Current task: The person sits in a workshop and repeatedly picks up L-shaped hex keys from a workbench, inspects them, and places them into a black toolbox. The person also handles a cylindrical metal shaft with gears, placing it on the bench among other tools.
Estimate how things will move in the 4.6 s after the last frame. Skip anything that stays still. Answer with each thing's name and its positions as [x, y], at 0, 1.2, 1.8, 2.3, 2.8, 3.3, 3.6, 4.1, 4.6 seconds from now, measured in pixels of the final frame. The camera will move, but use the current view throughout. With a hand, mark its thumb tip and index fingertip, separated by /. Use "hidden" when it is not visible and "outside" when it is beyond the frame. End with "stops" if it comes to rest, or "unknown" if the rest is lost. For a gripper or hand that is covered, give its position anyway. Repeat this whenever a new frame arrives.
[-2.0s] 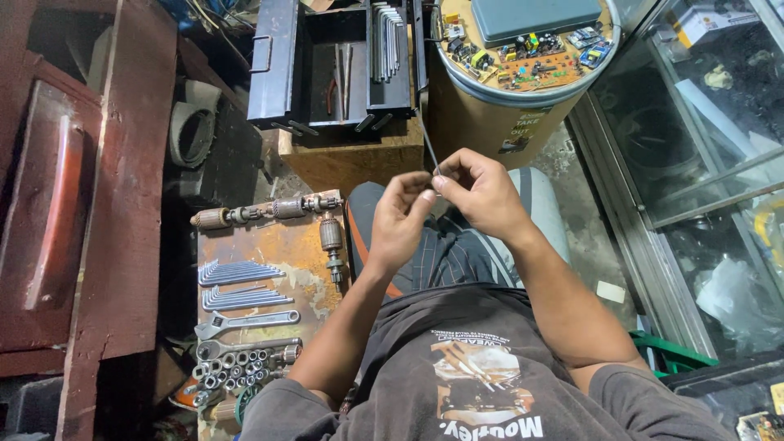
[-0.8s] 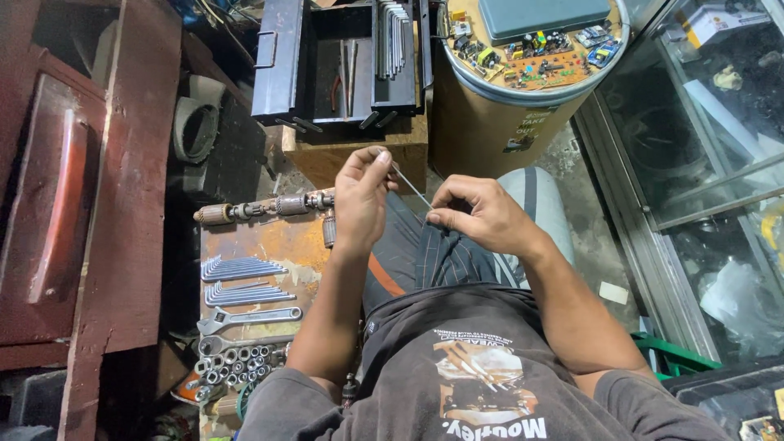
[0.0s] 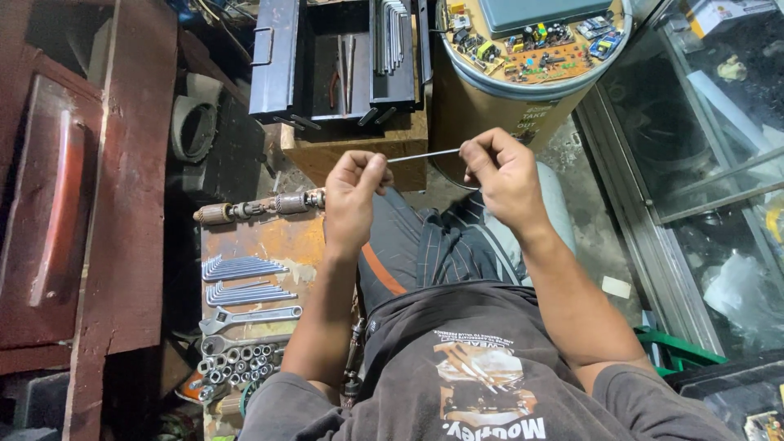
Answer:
silver L-shaped hex key: [421, 156] [432, 151] [418, 136] [442, 135] [404, 107] [388, 92] [392, 68] hidden hidden
left hand: [379, 158]/[379, 161] [443, 173]/[444, 160] [374, 149]/[376, 145] [427, 181]/[431, 183] [412, 149]/[414, 153] [382, 71]/[378, 65] [389, 53]/[389, 53] [405, 66]/[405, 61] [404, 64]/[411, 64]
right hand: [465, 146]/[462, 157] [419, 123]/[423, 118] [463, 105]/[459, 99] [464, 88]/[464, 86] [410, 135]/[411, 130] [398, 118]/[399, 115] [400, 104]/[395, 94] [397, 105]/[402, 108] [404, 106]/[418, 98]

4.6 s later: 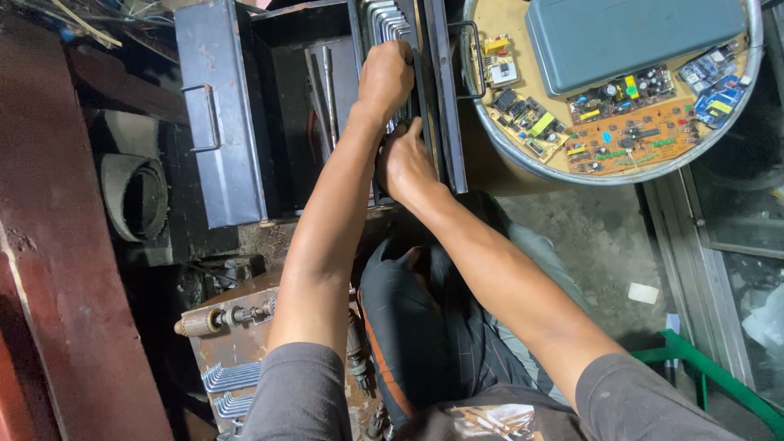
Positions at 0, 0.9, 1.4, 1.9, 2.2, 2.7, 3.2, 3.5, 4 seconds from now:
left hand: [399, 69]/[408, 64] [400, 53]/[399, 27] [394, 41]/[387, 16] [393, 39]/[386, 17] [397, 38]/[392, 22] [386, 184]/[380, 173] [317, 313]/[313, 301] [277, 358]/[273, 351] [268, 343]/[262, 329]
right hand: [409, 146]/[423, 119] [406, 132]/[410, 134] [401, 123]/[415, 121] [388, 133]/[411, 110] [400, 119]/[412, 113] [388, 211]/[391, 172] [330, 311]/[317, 298] [308, 356]/[300, 342] [297, 351]/[286, 341]

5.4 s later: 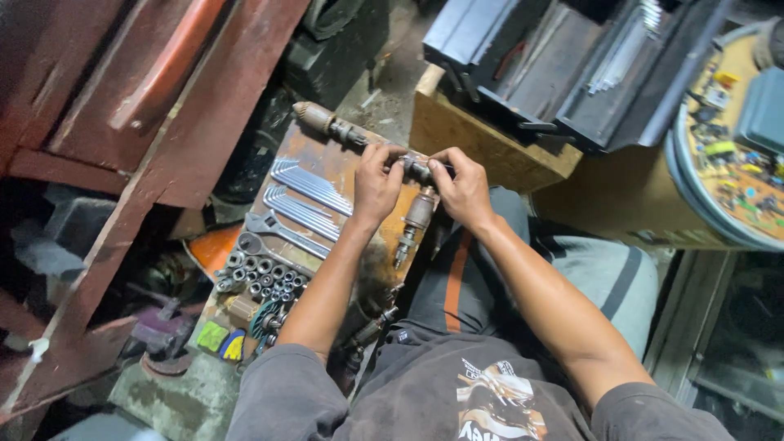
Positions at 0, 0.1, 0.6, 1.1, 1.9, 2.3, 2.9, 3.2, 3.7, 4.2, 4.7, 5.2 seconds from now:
thin silver L-shaped hex key: [418, 156] [436, 159] [590, 197] [694, 287] [723, 310] [745, 273] [670, 315] [675, 332] [694, 289] [675, 310] [700, 331] [700, 330]
left hand: [404, 165]/[409, 154] [422, 163]/[428, 148] [577, 184]/[579, 155] [660, 264]/[666, 248] [761, 286]/[763, 269] [711, 298]/[708, 292] [645, 331]/[643, 323] [666, 333]/[659, 330] [675, 316]/[670, 317] [651, 268]/[651, 265] [652, 320]/[645, 311] [656, 328]/[648, 323]
right hand: [433, 166]/[430, 162] [459, 167]/[455, 164] [614, 210]/[603, 212] [722, 318]/[712, 316] [704, 324]/[694, 328] [733, 321]/[732, 308] [700, 305]/[700, 303] [696, 329]/[682, 329] [698, 348]/[679, 350] [725, 343]/[698, 342] outside/[769, 342] [782, 347]/[750, 333]

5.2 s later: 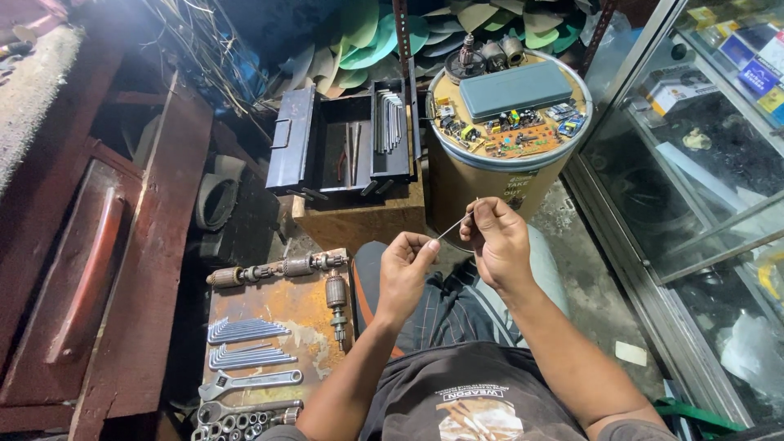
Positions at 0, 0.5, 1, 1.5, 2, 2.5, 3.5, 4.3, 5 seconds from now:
thin silver L-shaped hex key: [452, 227] [453, 207] [402, 236] [388, 198] [385, 160] hidden hidden hidden hidden
left hand: [437, 244]/[435, 245] [440, 241]/[434, 234] [386, 215]/[387, 216] [375, 176]/[372, 177] [382, 152]/[383, 150] [397, 143]/[400, 145] stops
right hand: [482, 203]/[471, 209] [443, 226]/[440, 233] [421, 254]/[420, 253] [402, 214]/[400, 206] [384, 190]/[383, 183] [377, 185]/[385, 171] [394, 157]/[401, 171] [385, 167]/[400, 172] [370, 182]/[395, 171]

